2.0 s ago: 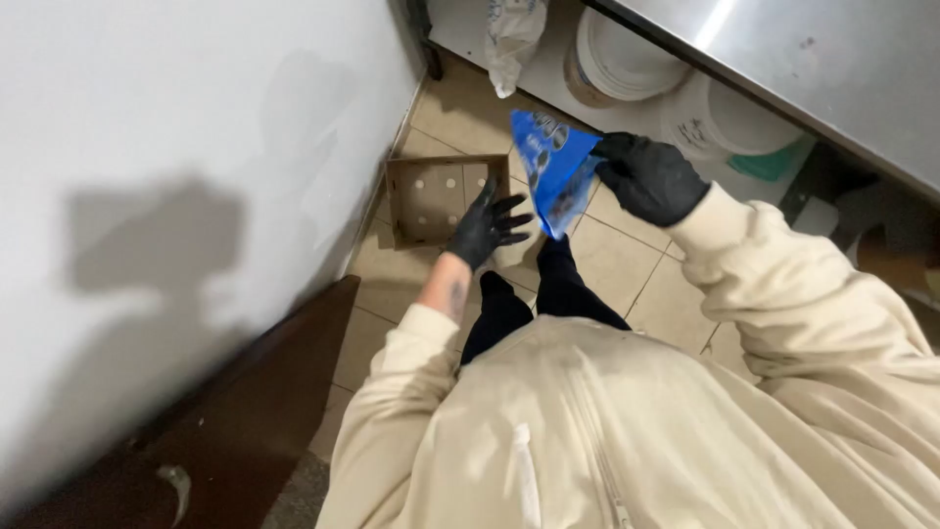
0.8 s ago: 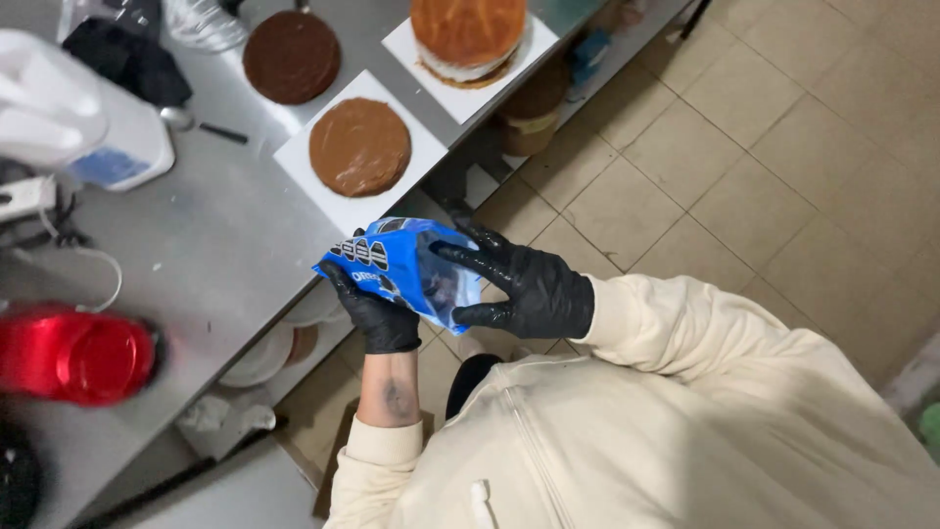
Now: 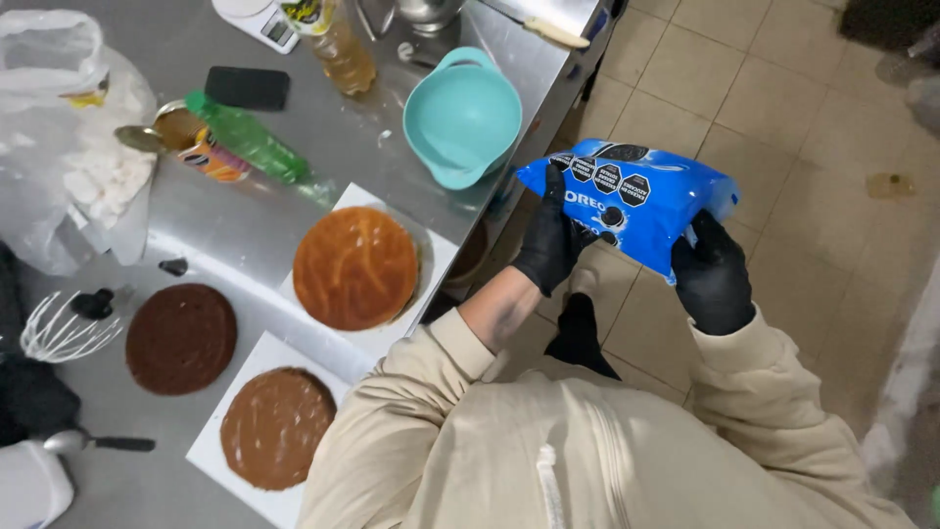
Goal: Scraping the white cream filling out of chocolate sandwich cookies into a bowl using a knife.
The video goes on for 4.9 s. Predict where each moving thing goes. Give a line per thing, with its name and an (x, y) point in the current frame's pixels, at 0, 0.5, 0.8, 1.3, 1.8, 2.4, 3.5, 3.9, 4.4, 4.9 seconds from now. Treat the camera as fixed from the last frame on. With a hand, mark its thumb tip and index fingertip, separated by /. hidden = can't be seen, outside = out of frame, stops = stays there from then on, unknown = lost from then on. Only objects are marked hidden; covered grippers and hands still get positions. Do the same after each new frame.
blue Oreo package: (632, 198) (612, 14) (602, 19) (590, 33) (545, 94) (556, 65) stops
steel mixing bowl of whipped cream: (429, 12) (429, 12) (429, 12) (429, 12) (429, 12) (429, 12) (423, 61) (461, 99) (362, 256) (338, 314)
wooden-handled icing spatula: hidden (454, 75) (454, 75) (454, 75) (454, 75) (454, 75) outside outside outside (436, 249)
left hand: (549, 170)/(593, 172) (596, 0)/(597, 14) (607, 4)/(544, 19) (590, 37)/(544, 29) (578, 166)/(550, 140) (550, 177)/(550, 160) (337, 104)/(319, 83) (371, 139)/(320, 107) (309, 375)/(217, 377) (320, 400)/(222, 407)
right hand: (675, 241)/(688, 208) (655, 63)/(648, 40) (640, 43)/(642, 10) (642, 101)/(628, 90) (619, 141)/(599, 143) (598, 98)/(581, 92) (680, 68)/(681, 40) (730, 5)/outside (618, 75)/(605, 61) (504, 245)/(482, 235)

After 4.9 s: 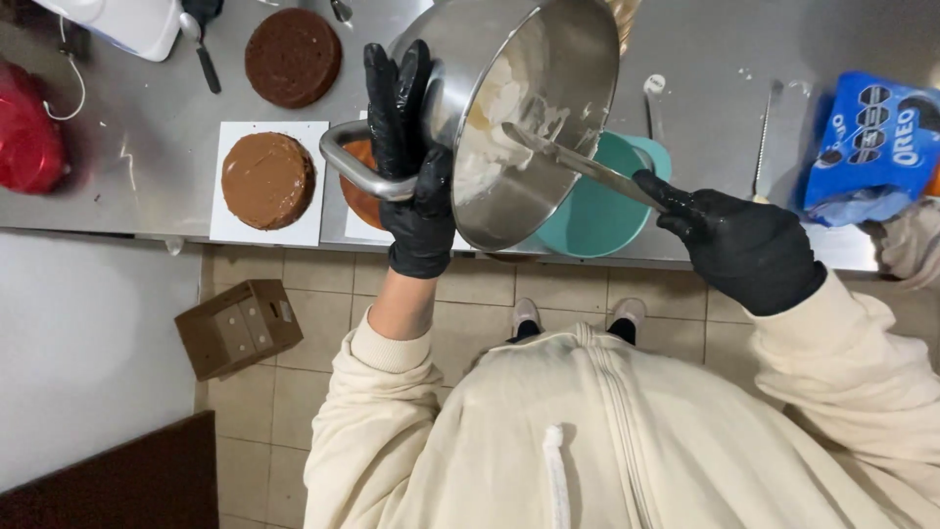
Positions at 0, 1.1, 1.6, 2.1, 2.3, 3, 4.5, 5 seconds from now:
steel mixing bowl of whipped cream: (507, 118) (466, 114) (442, 109) (439, 77) (437, 80) (452, 96) (368, 169) (422, 162)
wooden-handled icing spatula: (595, 170) (519, 211) (590, 175) (556, 190) (534, 207) (540, 216) (544, 202) (533, 216)
left hand: (448, 153)/(375, 67) (440, 175)/(364, 101) (433, 162)/(360, 87) (480, 166)/(416, 87) (480, 156)/(411, 85) (433, 172)/(365, 101) (455, 187)/(395, 112) (432, 181)/(354, 109)
right hand: (666, 222)/(661, 195) (561, 253)/(539, 203) (697, 226)/(695, 205) (602, 217)/(579, 179) (574, 228)/(556, 196) (578, 247)/(563, 214) (601, 243)/(574, 194) (570, 250)/(554, 215)

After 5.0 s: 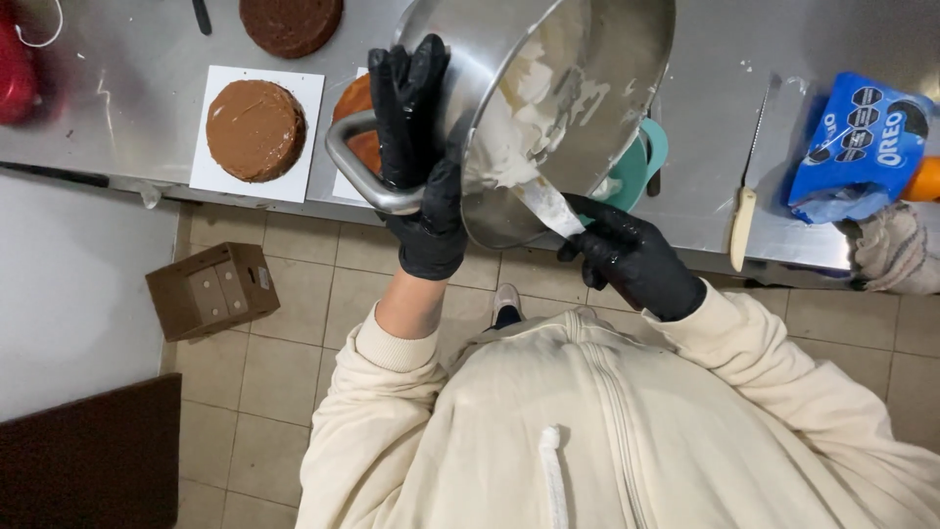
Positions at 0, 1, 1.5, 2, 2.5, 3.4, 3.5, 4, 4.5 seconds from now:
steel mixing bowl of whipped cream: (540, 106) (253, 143) (222, 152) (211, 157) (207, 172) (313, 127) (366, 125) (537, 141) (538, 140)
wooden-handled icing spatula: (543, 201) (687, 155) (688, 146) (700, 146) (687, 138) (719, 161) (716, 172) (585, 199) (554, 243)
left hand: (459, 150)/(380, 63) (191, 221)/(153, 164) (258, 233)/(232, 194) (237, 244)/(209, 208) (247, 243)/(217, 211) (309, 158)/(273, 112) (311, 157)/(276, 111) (467, 171)/(406, 87) (481, 184)/(422, 91)
right hand: (584, 239)/(568, 201) (735, 237)/(737, 208) (726, 230)/(732, 200) (736, 233)/(737, 209) (730, 225)/(729, 205) (757, 256)/(758, 232) (758, 266)/(758, 244) (662, 253)/(653, 220) (607, 277)/(597, 245)

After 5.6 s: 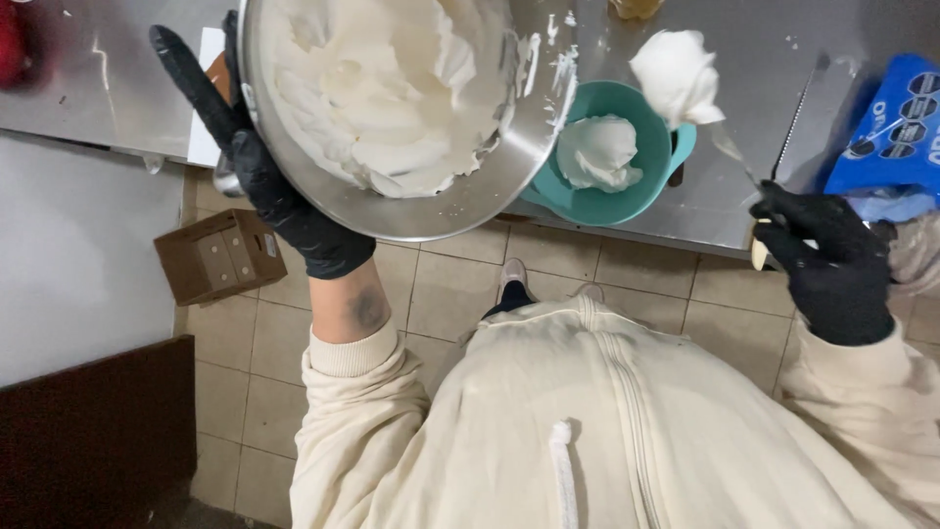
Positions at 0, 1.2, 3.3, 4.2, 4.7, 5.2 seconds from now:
blue Oreo package: (893, 135) (893, 135) (893, 135) (893, 135) (893, 135) (918, 114)
steel mixing bowl of whipped cream: (408, 91) (531, 112) outside outside outside outside
wooden-handled icing spatula: (712, 129) (547, 225) outside hidden hidden hidden
left hand: (251, 133)/(182, 58) (454, 160)/(392, 67) outside outside outside/(710, 1) (684, 120)/(684, 117)
right hand: (756, 235)/(761, 196) (630, 272)/(597, 228) outside unknown

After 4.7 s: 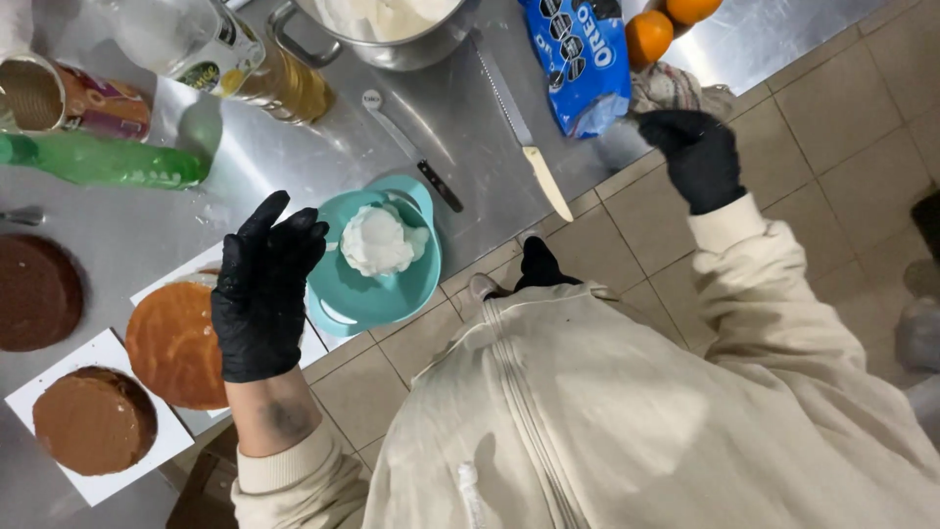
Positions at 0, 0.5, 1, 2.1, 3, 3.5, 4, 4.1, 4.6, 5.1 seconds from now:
blue Oreo package: (579, 59) (572, 56) (558, 85) stops
clear plastic cookie sleeve: hidden hidden (594, 164) (533, 189) (508, 178) (485, 191) (480, 203) (478, 201) (494, 197) (495, 202)
left hand: (231, 236)/(283, 199) (338, 295)/(356, 263) (539, 243)/(548, 218) (518, 247)/(500, 197) (480, 233)/(449, 194) (454, 229)/(428, 202) (448, 220)/(435, 216) (452, 221)/(439, 220) (477, 232)/(452, 233) (479, 231)/(471, 222)
right hand: (655, 131)/(642, 121) (587, 122)/(587, 87) (609, 165)/(600, 151) (571, 93)/(554, 96) (576, 144)/(570, 110) (539, 172)/(541, 161) (521, 184)/(506, 180) (523, 180)/(508, 185) (542, 166)/(530, 172) (544, 173)/(529, 177)

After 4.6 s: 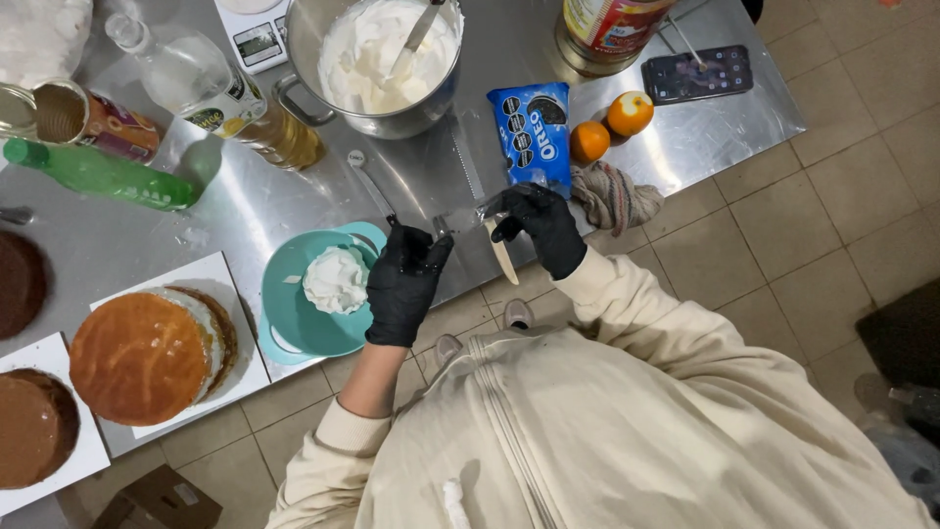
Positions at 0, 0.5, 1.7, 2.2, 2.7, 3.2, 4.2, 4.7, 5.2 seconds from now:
clear plastic cookie sleeve: (467, 219) (470, 221) (467, 199) (474, 202) (440, 191) (441, 141) (403, 160) stops
chocolate sandwich cookie: hidden hidden (479, 203) (468, 203) (485, 194) (495, 203) (359, 289) (327, 296) (313, 290)
left hand: (447, 245)/(425, 244) (449, 246)/(444, 236) (427, 203)/(420, 186) (430, 207)/(432, 206) (400, 174)/(401, 183) (436, 201)/(417, 163) (373, 308)/(341, 277) (341, 317)/(309, 287) (315, 310)/(296, 276)
right hand: (513, 203)/(502, 208) (514, 205)/(500, 210) (495, 225)/(476, 206) (495, 224)/(483, 217) (509, 231)/(499, 202) (516, 236)/(507, 207) (375, 301)/(358, 268) (343, 308)/(329, 278) (329, 306)/(312, 271)

